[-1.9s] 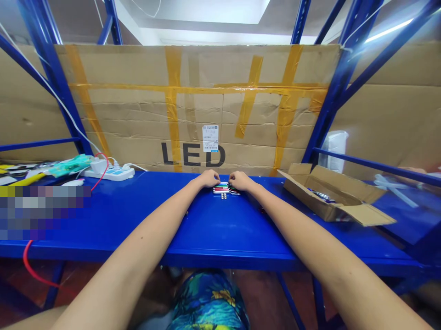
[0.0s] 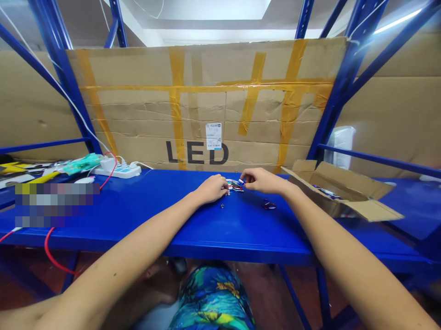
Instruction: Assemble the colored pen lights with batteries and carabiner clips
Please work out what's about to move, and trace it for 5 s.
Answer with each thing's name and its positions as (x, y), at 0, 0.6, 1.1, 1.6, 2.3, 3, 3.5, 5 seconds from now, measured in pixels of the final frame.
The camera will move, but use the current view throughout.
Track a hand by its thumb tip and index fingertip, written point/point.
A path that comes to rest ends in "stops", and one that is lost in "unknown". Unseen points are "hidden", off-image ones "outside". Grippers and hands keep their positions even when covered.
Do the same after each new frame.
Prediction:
purple pen light: (243, 181) (235, 186) (232, 186) (234, 189) (235, 182) (235, 184) (231, 190) (230, 186)
button battery stack: (226, 192) (215, 196) hidden hidden hidden hidden hidden hidden
left hand: (228, 190)/(229, 192) (214, 192)/(219, 193) (220, 186)/(222, 186) (219, 186)/(225, 186) (225, 187)/(232, 185) (209, 188)/(216, 190) (212, 196)/(214, 198) (224, 189)/(228, 189)
right hand: (247, 186)/(242, 183) (239, 191)/(237, 192) (233, 195)/(233, 193) (237, 194)/(232, 192) (236, 188)/(230, 186) (237, 186)/(231, 185) (231, 201)/(231, 195) (232, 196)/(231, 194)

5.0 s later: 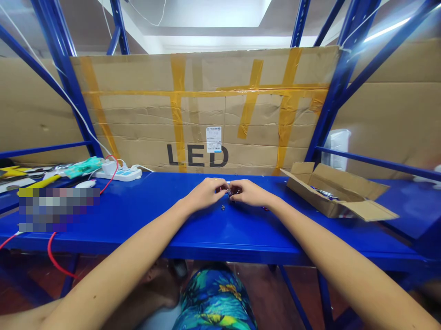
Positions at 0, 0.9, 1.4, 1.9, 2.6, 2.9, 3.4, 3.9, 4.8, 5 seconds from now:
small pen light end cap: (223, 208) (222, 184) (222, 186) (224, 187) hidden hidden hidden hidden hidden hidden
left hand: (225, 191)/(229, 191) (222, 184)/(223, 184) (223, 188)/(224, 190) (225, 189)/(224, 193) (228, 192)/(229, 197) (225, 190)/(228, 192) (225, 189)/(227, 190) (230, 194)/(235, 194) (227, 193)/(230, 194) (228, 196)/(229, 199)
right hand: (233, 198)/(231, 196) (234, 189)/(225, 190) (234, 187)/(230, 188) (230, 189)/(230, 191) (232, 192)/(233, 195) (230, 198)/(233, 188) (230, 188)/(229, 191) (229, 190)/(235, 197) (229, 190)/(234, 193) (232, 194)/(236, 193)

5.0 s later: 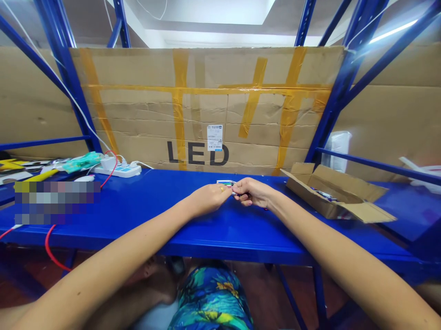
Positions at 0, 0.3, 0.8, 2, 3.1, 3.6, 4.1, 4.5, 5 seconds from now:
purple pen light: (234, 192) (237, 194) (228, 185) (224, 171) hidden (219, 177) (221, 179) (223, 179) (224, 181)
carabiner clip: hidden hidden hidden hidden (239, 189) (225, 183) (226, 183) (228, 181) hidden
left hand: (228, 195)/(229, 198) (228, 196)/(228, 198) (226, 188)/(226, 190) (216, 175)/(210, 177) (216, 203)/(216, 201) (222, 182)/(224, 184) (225, 181)/(224, 185) (229, 185)/(228, 179) (227, 184)/(230, 177)
right hand: (232, 193)/(236, 192) (233, 194)/(233, 192) (232, 190)/(228, 192) (260, 203)/(262, 201) (239, 188)/(240, 186) (225, 185)/(225, 187) (228, 184)/(227, 187) (227, 181)/(230, 186) (231, 182)/(226, 187)

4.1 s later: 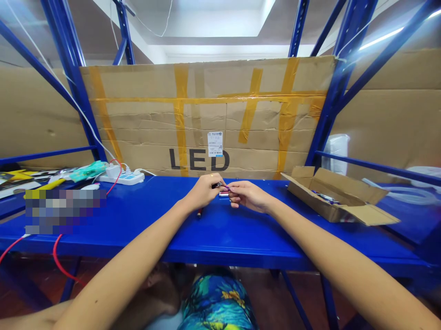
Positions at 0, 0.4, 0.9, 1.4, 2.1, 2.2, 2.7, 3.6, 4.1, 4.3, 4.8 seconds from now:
purple pen light: (222, 184) (224, 185) (225, 187) (226, 186) (227, 185) (228, 185) (236, 181) stops
left hand: (226, 187)/(225, 190) (230, 190)/(229, 185) (229, 189)/(231, 182) (225, 187)/(224, 187) (225, 180)/(224, 184) (218, 170)/(221, 178) (198, 160)/(215, 169) (204, 163)/(216, 172) (214, 178)/(216, 174) (211, 174)/(216, 173) (205, 165)/(216, 172)
right hand: (228, 189)/(228, 192) (228, 186)/(231, 192) (232, 187)/(228, 192) (234, 189)/(228, 190) (231, 187)/(227, 192) (234, 185)/(230, 191) (241, 181)/(237, 187) (241, 181)/(235, 184) stops

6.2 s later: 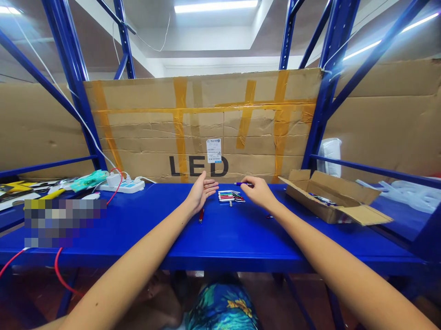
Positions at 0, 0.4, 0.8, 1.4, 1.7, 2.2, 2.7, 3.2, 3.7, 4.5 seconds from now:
purple pen light: (241, 183) (242, 182) (241, 185) (238, 188) (229, 192) (228, 191) (227, 185) (227, 188) (225, 190) hidden
left hand: (204, 171)/(217, 179) (206, 171)/(216, 181) (207, 171)/(217, 180) (216, 178)/(220, 184) (228, 196)/(229, 195) (224, 189)/(228, 190) (222, 186)/(223, 186) (222, 187)/(223, 188) (221, 190)/(224, 191) (193, 203)/(197, 202)
right hand: (242, 185)/(240, 189) (243, 183)/(240, 187) (242, 186)/(240, 191) (238, 189)/(234, 193) (233, 195)/(228, 194) (237, 188)/(239, 189) (238, 189)/(237, 189) (237, 187)/(235, 189) (237, 189)/(235, 193) (206, 203)/(205, 205)

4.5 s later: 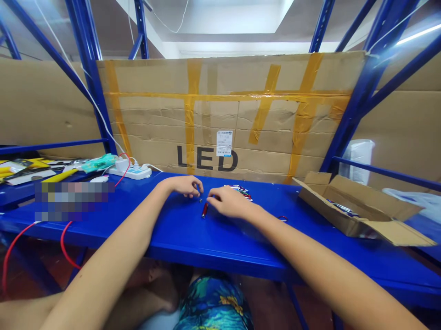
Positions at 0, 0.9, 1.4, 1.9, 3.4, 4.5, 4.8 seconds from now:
red pen light: (205, 210) (257, 189) (263, 185) (261, 188) (259, 190) (247, 190) (251, 192)
left hand: (197, 196)/(202, 195) (227, 196)/(229, 197) (238, 182)/(242, 186) (239, 185)/(243, 188) (233, 203)/(235, 206) (243, 193)/(247, 194) (239, 195)/(243, 196)
right hand: (211, 197)/(210, 200) (259, 196)/(256, 193) (264, 191)/(260, 189) (263, 193)/(259, 191) (261, 195)/(258, 194) (249, 197)/(246, 196) (253, 197)/(248, 194)

